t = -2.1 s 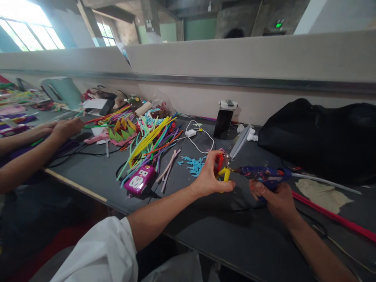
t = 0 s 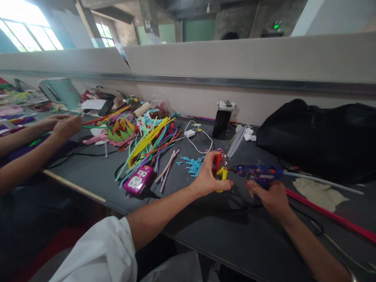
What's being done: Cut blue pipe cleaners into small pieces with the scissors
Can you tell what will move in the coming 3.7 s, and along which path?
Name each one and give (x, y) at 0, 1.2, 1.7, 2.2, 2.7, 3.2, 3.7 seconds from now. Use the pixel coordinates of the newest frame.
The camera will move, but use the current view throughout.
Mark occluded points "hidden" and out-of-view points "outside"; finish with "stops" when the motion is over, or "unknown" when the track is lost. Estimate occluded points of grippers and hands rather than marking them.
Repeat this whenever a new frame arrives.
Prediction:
scissors with red and yellow handles: (226, 158) (226, 158) (225, 156) (223, 154) (220, 153) (214, 149) (212, 148)
blue hot glue gun: (258, 173) (258, 173) (259, 170) (260, 167) (261, 164) (253, 168) (272, 167)

